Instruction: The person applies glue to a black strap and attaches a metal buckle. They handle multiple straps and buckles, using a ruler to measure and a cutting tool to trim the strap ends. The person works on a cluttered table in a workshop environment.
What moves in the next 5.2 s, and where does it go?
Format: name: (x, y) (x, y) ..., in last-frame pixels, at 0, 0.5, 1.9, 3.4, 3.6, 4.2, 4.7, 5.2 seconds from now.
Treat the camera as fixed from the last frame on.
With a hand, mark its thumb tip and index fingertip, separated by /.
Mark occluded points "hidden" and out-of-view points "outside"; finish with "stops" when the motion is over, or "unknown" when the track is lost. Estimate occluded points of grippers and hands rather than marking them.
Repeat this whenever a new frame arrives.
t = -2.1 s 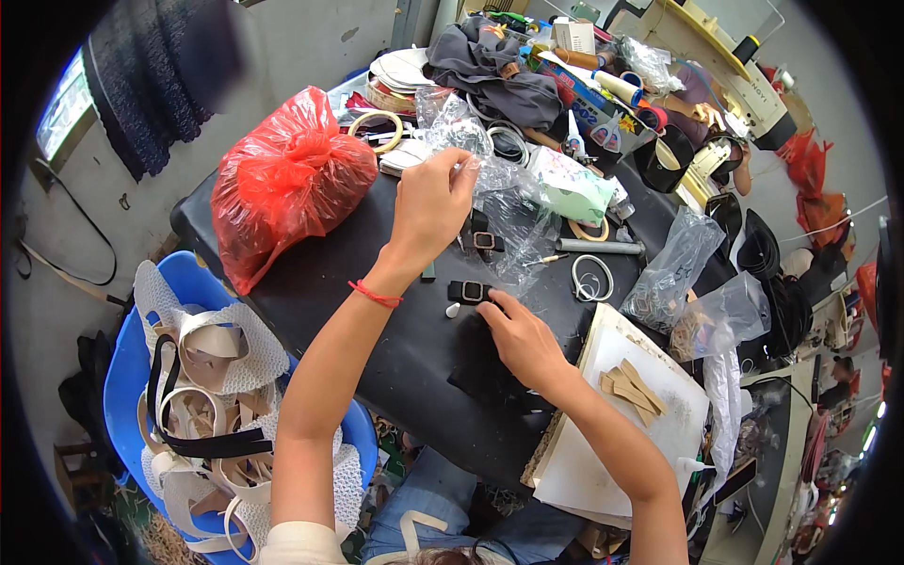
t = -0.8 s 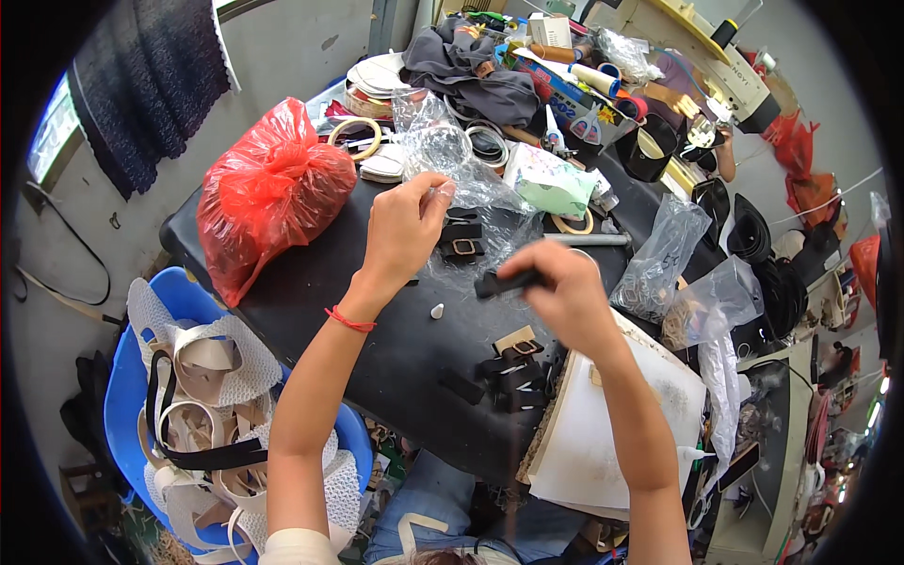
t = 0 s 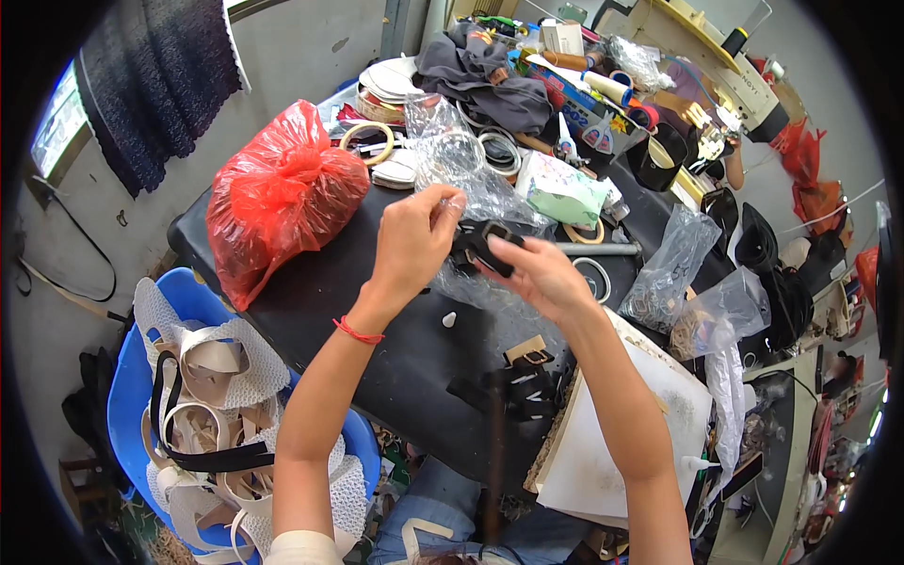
clear plastic bag of buckled straps: (487, 240) (489, 257) (489, 262) (477, 256) stops
short black strap with buckle: (494, 244) (481, 260) (481, 260) hidden hidden hidden hidden hidden
short black strap with buckle: (534, 359) (529, 365) (537, 315) hidden hidden hidden hidden hidden
long black strap: (195, 462) (195, 462) (195, 462) (195, 462) (195, 462) (190, 473) (188, 481) (253, 458)
left hand: (459, 199)/(456, 196) (463, 208)/(459, 203) (469, 218)/(463, 214) (477, 240)/(455, 212) (448, 257)/(419, 218) (261, 467)/(256, 458) (286, 399)/(292, 386) (239, 457)/(229, 432)
right hand: (493, 239)/(484, 242) (540, 367)/(534, 351) (536, 332)/(535, 301) (556, 390)/(555, 384) (552, 394)/(558, 384) (553, 402)/(555, 393) (498, 322)/(496, 302) (468, 451)/(471, 426)

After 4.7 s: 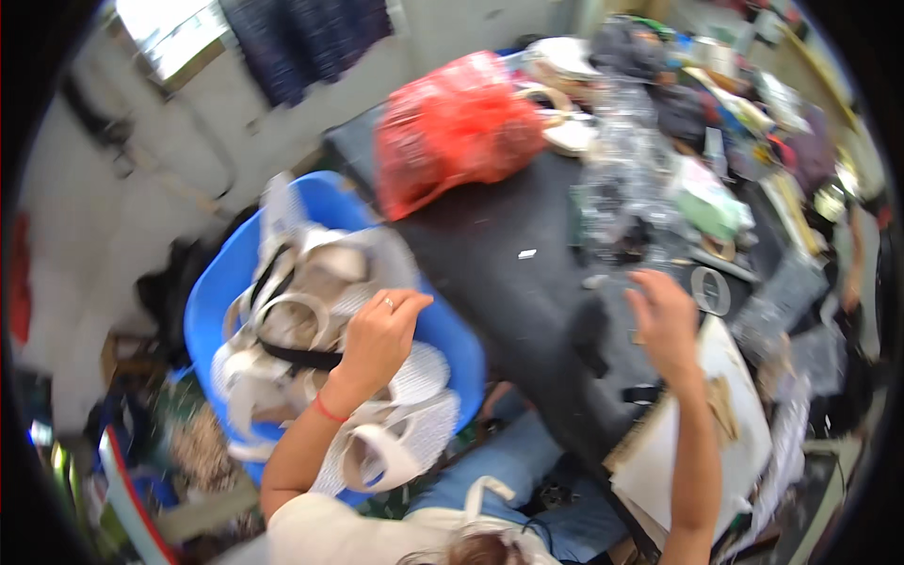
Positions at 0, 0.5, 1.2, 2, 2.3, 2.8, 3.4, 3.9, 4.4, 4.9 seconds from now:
long black strap: (290, 355) (345, 365) (500, 418) (516, 392) (557, 436) (602, 484) (565, 481) (641, 501) (640, 473) (616, 445)
steel ruler: hidden hidden hidden hidden (755, 528) (726, 530) (720, 564) (663, 503) stops
left hand: (413, 310)/(425, 300) (325, 361)/(325, 335) (522, 418)/(524, 410) (533, 435)/(533, 427) (534, 444)/(532, 432) (557, 456)/(561, 447) (558, 462)/(558, 457) (621, 502)/(610, 498) (585, 500)/(574, 485) (588, 492)/(583, 481)
right hand: (633, 295)/(636, 277) (573, 407)/(584, 384) (796, 286)/(798, 276) (767, 305)/(767, 306) (730, 366)/(731, 368) (736, 517)/(732, 521) outside (641, 527)/(659, 513) (646, 516)/(640, 522) (650, 512)/(642, 522)

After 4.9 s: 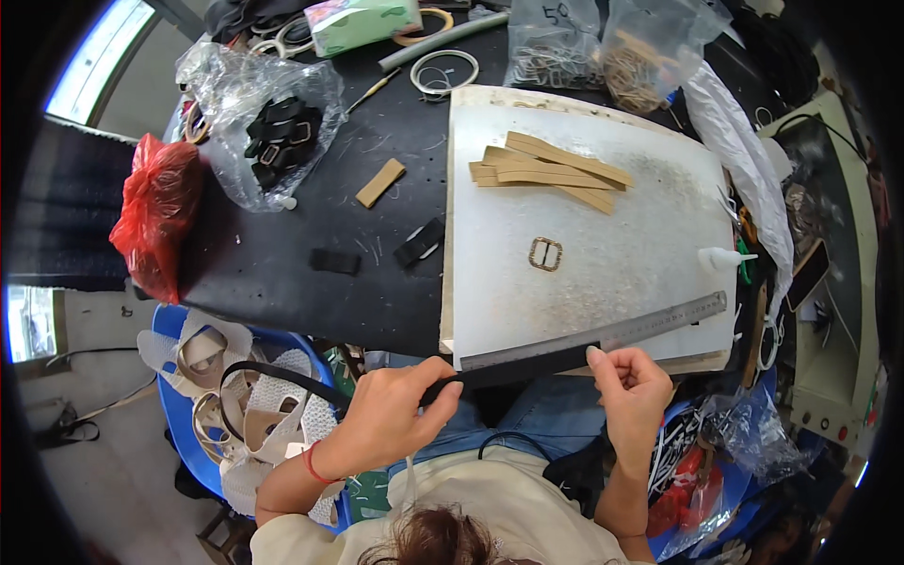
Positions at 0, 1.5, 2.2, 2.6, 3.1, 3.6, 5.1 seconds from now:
long black strap: (290, 376) (280, 377) (267, 383) (285, 375) stops
short black strap piece: hidden hidden (501, 323) (496, 314) (526, 298) (513, 304) (576, 335)
square metal buckle: (545, 254) (545, 254) (545, 254) (545, 254) (545, 254) (545, 254) (568, 292)
steel ruler: (596, 338) (596, 338) (596, 338) (596, 338) (633, 321) (765, 258) (770, 274)
green-handled scissors: (743, 226) (755, 392) (485, 413) (654, 435) (744, 305) stops
left hand: (456, 391)/(445, 381) (433, 351)/(429, 357) (438, 363)/(440, 367) (282, 340)/(262, 307) (489, 365)/(497, 320) (455, 338)/(470, 308) (544, 308)/(565, 277)
right hand: (594, 351)/(598, 367) (740, 374)/(732, 340) (457, 447)/(470, 412) (624, 416)/(657, 369) (606, 361)/(614, 333) (781, 286)/(785, 269) (576, 329)/(569, 334)

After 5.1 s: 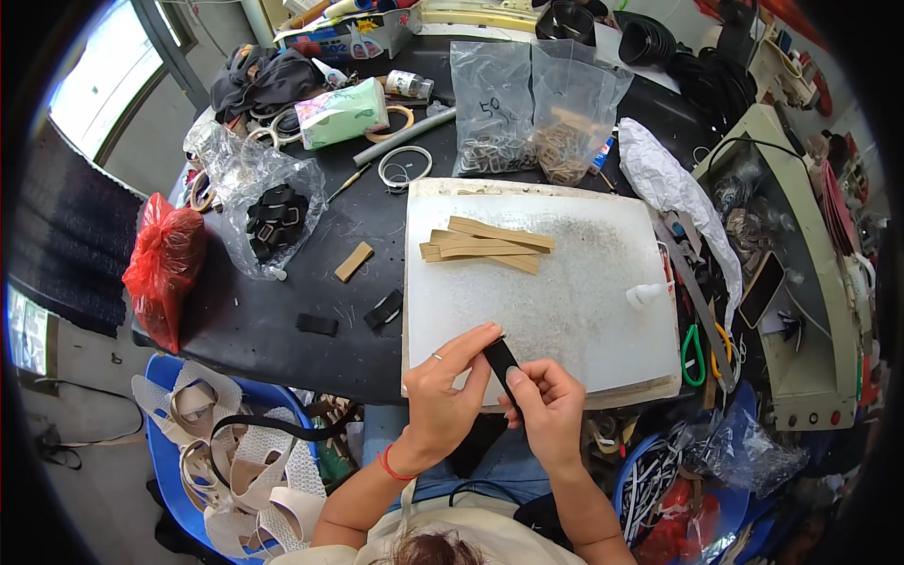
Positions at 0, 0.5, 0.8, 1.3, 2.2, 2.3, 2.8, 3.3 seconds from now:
short black strap piece: (506, 371) (499, 345) (496, 379) (463, 376) (478, 357) (495, 369) (490, 385) (493, 378)
square metal buckle: (497, 339) (502, 341) (507, 348) (514, 362) (484, 361) (497, 381) (490, 383) hidden
left hand: (482, 355)/(494, 327) (481, 354)/(496, 333) (495, 391)/(509, 374) (496, 404)/(495, 341) (487, 367)/(492, 363) (495, 395)/(497, 386) (474, 385)/(479, 352) (480, 388)/(486, 365)
right hand: (511, 370)/(507, 377) (501, 348)/(497, 348) (519, 357)/(510, 360) (531, 349)/(524, 343) (505, 409)/(518, 396) (520, 373)/(532, 355) (499, 386)/(499, 398) (500, 374)/(502, 383)

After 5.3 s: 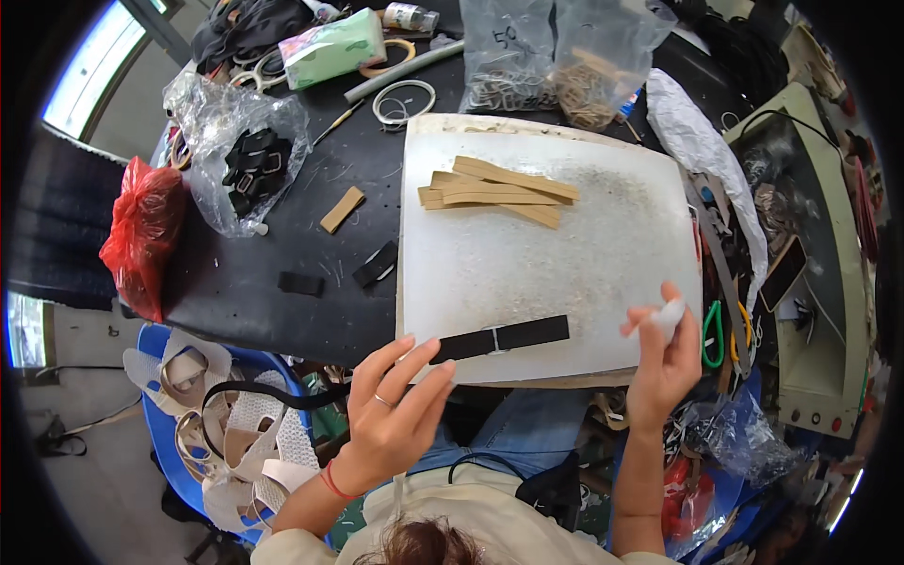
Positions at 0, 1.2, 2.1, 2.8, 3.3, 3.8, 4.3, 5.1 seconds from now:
small white glue bottle: (664, 319) (520, 386) (521, 381) (550, 370) (550, 366) (521, 363) (573, 360) (529, 372)
left hand: (437, 384)/(445, 367) (483, 351)/(482, 329) (479, 369)/(495, 344) (473, 361)/(471, 337) (465, 357)/(471, 338) (469, 359)/(474, 338) (469, 357)/(473, 336) (470, 359)/(483, 341)
right hand: (644, 319)/(656, 292) (494, 403)/(516, 369) (493, 394)/(516, 366) (531, 392)/(551, 349) (532, 391)/(554, 352) (506, 389)/(528, 356) (559, 373)/(579, 349) (516, 381)/(529, 353)

